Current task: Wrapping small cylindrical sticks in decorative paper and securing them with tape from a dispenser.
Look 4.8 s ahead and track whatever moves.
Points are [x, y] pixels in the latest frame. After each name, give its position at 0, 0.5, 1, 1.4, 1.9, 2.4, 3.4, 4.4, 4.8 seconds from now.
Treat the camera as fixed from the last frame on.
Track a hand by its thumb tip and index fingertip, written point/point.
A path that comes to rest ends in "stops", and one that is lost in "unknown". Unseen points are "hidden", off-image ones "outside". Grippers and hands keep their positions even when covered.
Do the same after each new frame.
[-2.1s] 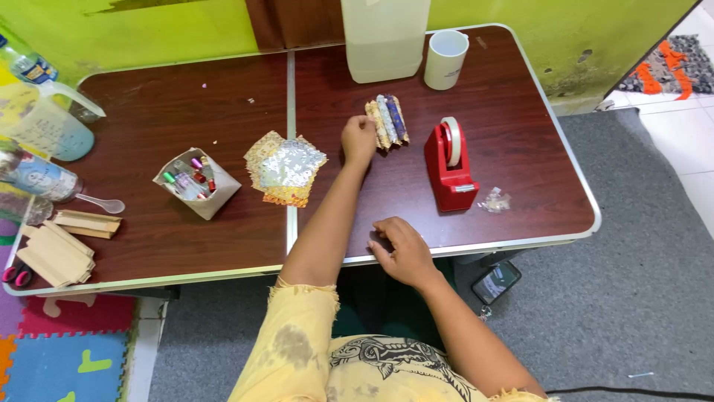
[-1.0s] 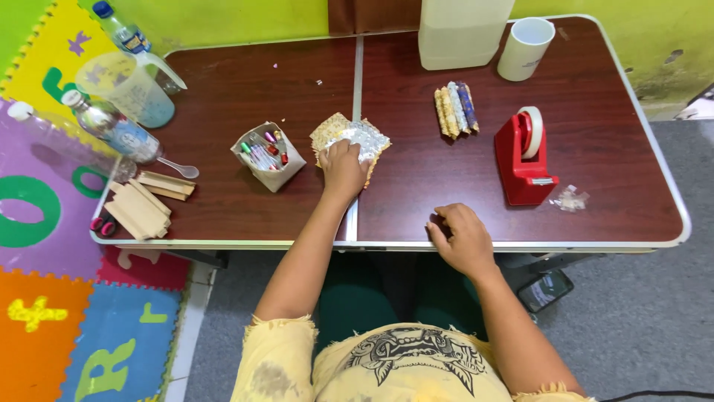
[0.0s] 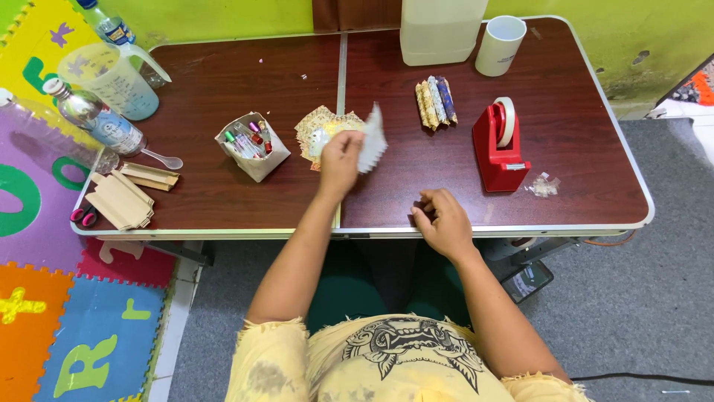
silver patterned wrapping paper square: [373, 138] [410, 198] [404, 192] [403, 195] [409, 199] [406, 197] [405, 198] [408, 187] [409, 179]
small clear tube with green cap: [238, 144] [238, 144] [238, 144] [238, 144] [238, 144] [238, 144] [234, 126] [437, 168] [407, 195]
left hand: [361, 137]/[367, 141] [392, 179]/[383, 166] [384, 190]/[385, 172] [376, 190]/[379, 178] [381, 199]/[385, 195] [371, 188]/[376, 180] [235, 116]/[224, 109] [432, 219]/[416, 190] [395, 200]/[384, 175]
right hand: [415, 210]/[421, 196] [450, 200]/[453, 191] [431, 203]/[433, 196] [433, 210]/[427, 202] [431, 209]/[431, 199] [417, 207]/[429, 200] [415, 209]/[427, 200] [439, 171]/[436, 165] [415, 202]/[413, 192]

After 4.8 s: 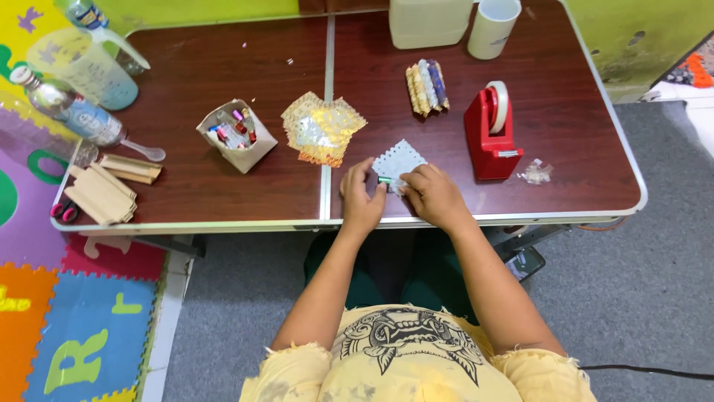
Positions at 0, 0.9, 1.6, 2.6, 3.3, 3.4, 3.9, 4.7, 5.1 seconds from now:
left hand: [384, 187]/[372, 162] [390, 189]/[393, 185] [397, 197]/[395, 183] [395, 189]/[393, 182] [393, 185]/[393, 180] [389, 184]/[390, 178] [375, 191]/[393, 179] [387, 194]/[400, 181] [389, 193]/[400, 182]

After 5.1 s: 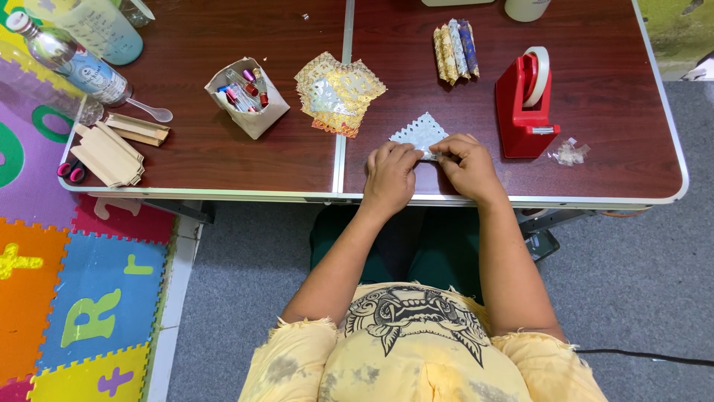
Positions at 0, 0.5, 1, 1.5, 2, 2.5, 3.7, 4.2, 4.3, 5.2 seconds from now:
left hand: [409, 169]/[422, 156] [409, 167]/[421, 157] [424, 157]/[421, 161] [422, 157]/[426, 157] [422, 159]/[423, 155] [420, 164]/[425, 154] [400, 159]/[411, 135] [401, 158]/[412, 137] [402, 157]/[412, 137] [402, 164]/[414, 139]
right hand: [439, 160]/[432, 151] [441, 158]/[432, 151] [441, 158]/[433, 152] [440, 158]/[434, 151] [441, 159]/[434, 151] [441, 159]/[432, 150] [430, 167]/[424, 155] stops

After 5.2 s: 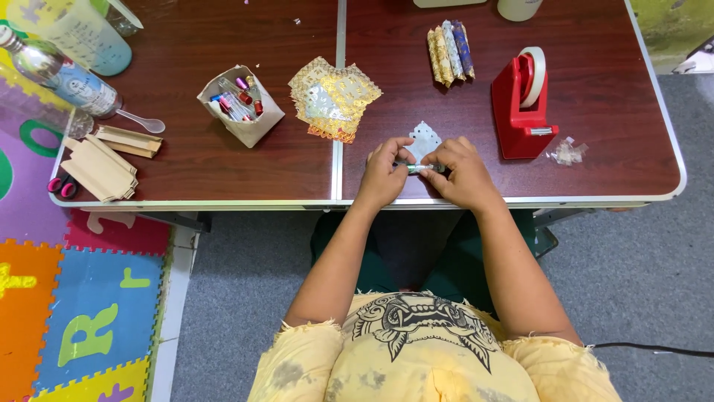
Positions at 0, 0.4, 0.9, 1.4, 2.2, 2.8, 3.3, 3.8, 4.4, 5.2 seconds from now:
silver patterned wrapping paper square: [422, 147] [423, 149] [421, 154] [424, 156] [426, 155] [431, 158] [430, 158] stops
left hand: [402, 169]/[412, 144] [404, 169]/[415, 146] [405, 171]/[415, 151] [399, 166]/[414, 150] [423, 181]/[426, 168] [424, 180]/[424, 171] [425, 180]/[427, 170] [425, 180]/[428, 171] [426, 180]/[423, 172] [425, 185]/[423, 174]
right hand: [425, 173]/[425, 164] [425, 176]/[427, 166] [424, 180]/[426, 171] [426, 177]/[428, 171] [428, 172]/[431, 170] [451, 172]/[446, 166] [447, 178]/[444, 172] [444, 178]/[442, 172] [438, 189]/[437, 168] [433, 181]/[435, 175]

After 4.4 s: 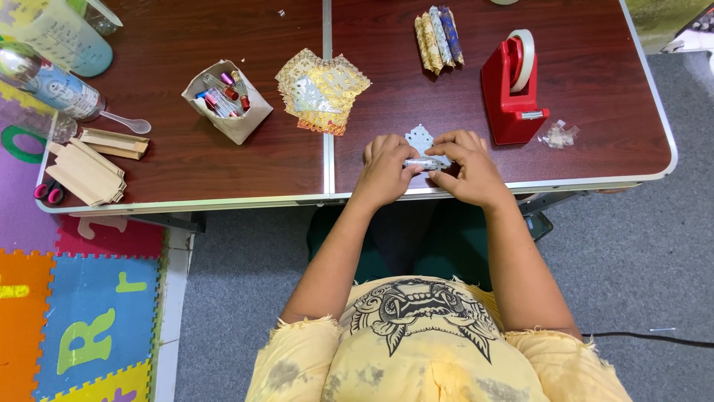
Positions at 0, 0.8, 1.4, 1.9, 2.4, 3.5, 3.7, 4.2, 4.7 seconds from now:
left hand: [419, 169]/[416, 161] [418, 174]/[416, 164] [419, 169]/[418, 162] [417, 171]/[417, 161] [416, 167]/[415, 158] [398, 175]/[409, 152] [390, 166]/[403, 150] [419, 175]/[420, 164] [420, 169]/[419, 162]

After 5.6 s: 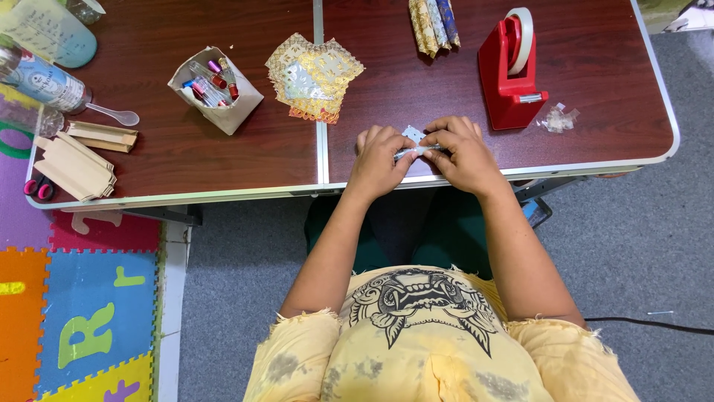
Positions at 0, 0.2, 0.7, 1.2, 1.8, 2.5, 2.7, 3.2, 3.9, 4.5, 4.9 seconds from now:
silver patterned wrapping paper square: [414, 145] [414, 146] [415, 146] [415, 149] [412, 148] [415, 145] [415, 144] [415, 146] [418, 142] [409, 134] [409, 112]
small clear tube with green cap: [414, 151] [414, 151] [415, 149] [415, 152] [412, 149] [415, 146] [415, 145] [415, 147] [418, 142] [409, 134] [409, 112]
left hand: [415, 157]/[412, 149] [415, 162]/[411, 146] [415, 160]/[410, 146] [415, 159]/[409, 150] [414, 159]/[409, 147] [412, 154]/[409, 143] [413, 155]/[408, 141] [415, 157]/[409, 144] [413, 149]/[408, 140] [403, 134]/[391, 109] [420, 127]/[404, 128]
right hand: [425, 155]/[424, 147] [425, 153]/[423, 147] [424, 151]/[423, 145] [425, 157]/[426, 149] [424, 150]/[423, 147] [426, 152]/[425, 143] [425, 152]/[426, 142] [427, 150]/[427, 145] [423, 153]/[424, 141] [421, 143]/[425, 136] [420, 122]/[422, 119]

